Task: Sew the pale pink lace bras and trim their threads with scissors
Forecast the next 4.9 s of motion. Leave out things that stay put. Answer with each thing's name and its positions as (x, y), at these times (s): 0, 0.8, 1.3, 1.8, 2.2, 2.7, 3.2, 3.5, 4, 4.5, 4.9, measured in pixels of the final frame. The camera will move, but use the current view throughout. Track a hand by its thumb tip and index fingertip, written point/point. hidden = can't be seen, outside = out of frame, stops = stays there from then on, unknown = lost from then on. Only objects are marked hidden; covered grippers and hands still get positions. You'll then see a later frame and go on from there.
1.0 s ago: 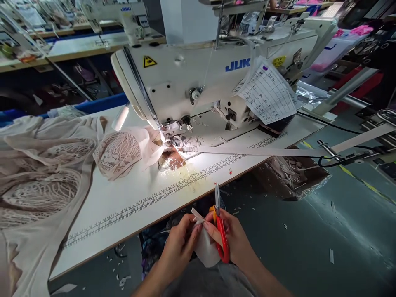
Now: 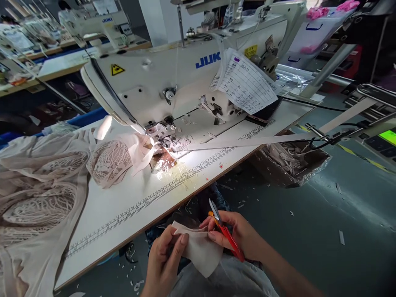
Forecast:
red and yellow scissors: (223, 227) (226, 235) (223, 235) (185, 254) (200, 230) (196, 230) (210, 222) (205, 225) (197, 224) (109, 164) (134, 150)
pale pink lace bra: (201, 249) (197, 239) (189, 240) (175, 245) (181, 241) (178, 243) (174, 245) (172, 248) (155, 272) outside (90, 168)
left hand: (186, 233)/(185, 247) (179, 233)/(183, 233) (173, 239)/(180, 237) (171, 261)/(182, 226) (177, 235)/(184, 235) (171, 230)/(178, 238) (169, 232)/(165, 243) (167, 237)/(167, 246) (136, 271)/(144, 281) unknown
right hand: (206, 236)/(212, 236) (208, 227)/(216, 231) (206, 232)/(209, 230) (195, 243)/(194, 252) (192, 233)/(201, 231) (181, 235)/(192, 231) (203, 240)/(218, 221) (200, 237)/(219, 224) (186, 237)/(211, 223) (110, 170)/(113, 165) (126, 152)/(124, 150)

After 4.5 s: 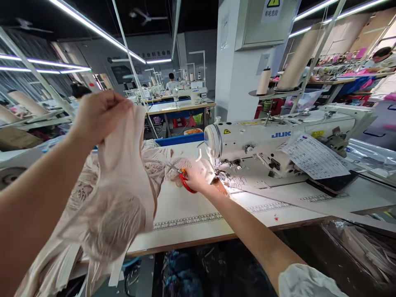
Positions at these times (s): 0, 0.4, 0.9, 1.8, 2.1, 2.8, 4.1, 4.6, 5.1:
red and yellow scissors: (183, 176) (200, 173) (222, 217) (208, 220) (210, 209) (213, 224) (192, 237) (193, 236) (197, 235)
pale pink lace bra: (118, 198) (177, 174) (184, 181) (181, 183) (178, 184) (177, 185) (172, 185) stops
left hand: (131, 99)/(128, 107) (184, 184)/(185, 186) (186, 211)/(187, 215) (185, 208)/(187, 198) (182, 208)/(183, 200) (179, 223)/(185, 217) (162, 223)/(169, 219) stops
right hand: (181, 180)/(184, 178) (195, 172)/(193, 170) (220, 215)/(212, 211) (216, 216)/(209, 217) (213, 208)/(209, 207) (214, 214)/(204, 213) (202, 225)/(189, 228) (203, 225)/(190, 227) (206, 223)/(192, 225)

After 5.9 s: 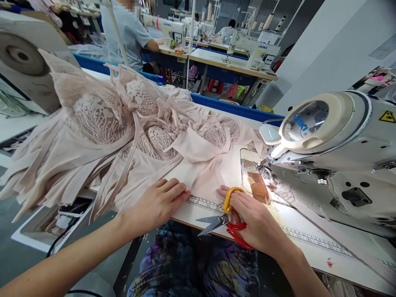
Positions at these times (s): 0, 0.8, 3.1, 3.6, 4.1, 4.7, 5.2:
red and yellow scissors: (226, 218) (228, 221) hidden hidden (228, 212) (235, 206) (228, 203)
pale pink lace bra: (207, 153) (206, 154) hidden hidden (193, 149) (198, 148) (199, 151)

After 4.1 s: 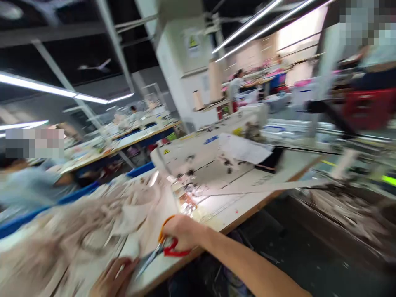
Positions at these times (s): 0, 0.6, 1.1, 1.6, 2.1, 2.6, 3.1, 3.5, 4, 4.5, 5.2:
red and yellow scissors: (162, 246) (156, 239) (152, 242) (159, 218) (153, 229) outside (230, 228) (215, 196) (210, 171) stops
pale pink lace bra: (148, 216) (154, 211) (156, 212) (161, 215) (138, 246) (158, 271) outside stops
pale pink elastic tape: (260, 188) (260, 188) (260, 188) (260, 188) (260, 188) (260, 188) (260, 188) (267, 191) (270, 192) (265, 190) (267, 198)
right hand: (171, 251)/(169, 245) (164, 240)/(163, 237) (164, 238)/(163, 236) (159, 221)/(164, 219) (164, 235)/(164, 232) (232, 293)/(219, 292) (232, 231)/(238, 233) (222, 197)/(220, 195) (215, 190)/(216, 192) (207, 185)/(207, 190) (213, 193)/(212, 197)

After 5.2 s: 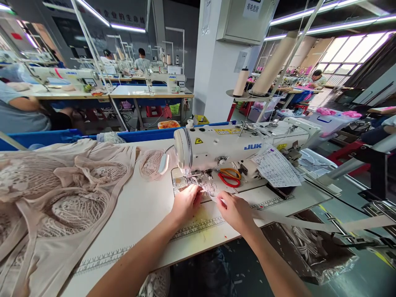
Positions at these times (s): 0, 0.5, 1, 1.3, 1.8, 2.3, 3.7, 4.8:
pale pink elastic tape: (263, 215) (265, 214) (267, 214) (266, 210) (265, 213) (264, 208) (274, 216) (308, 260)
right hand: (221, 199)/(219, 202) (224, 198)/(219, 197) (225, 198)/(222, 198) (222, 192)/(217, 196) (220, 195)/(218, 200) (217, 188)/(215, 193) (227, 198)/(223, 195) (228, 178)/(230, 180)

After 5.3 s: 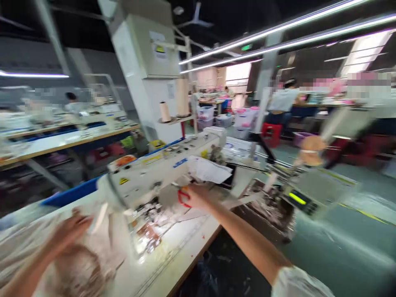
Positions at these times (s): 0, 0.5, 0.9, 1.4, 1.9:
red and yellow scissors: (183, 196) (184, 269) (101, 267) (94, 266) outside
right hand: (186, 196)/(189, 195) (178, 280)/(175, 267) (106, 266)/(106, 263) (106, 259)/(102, 259) outside

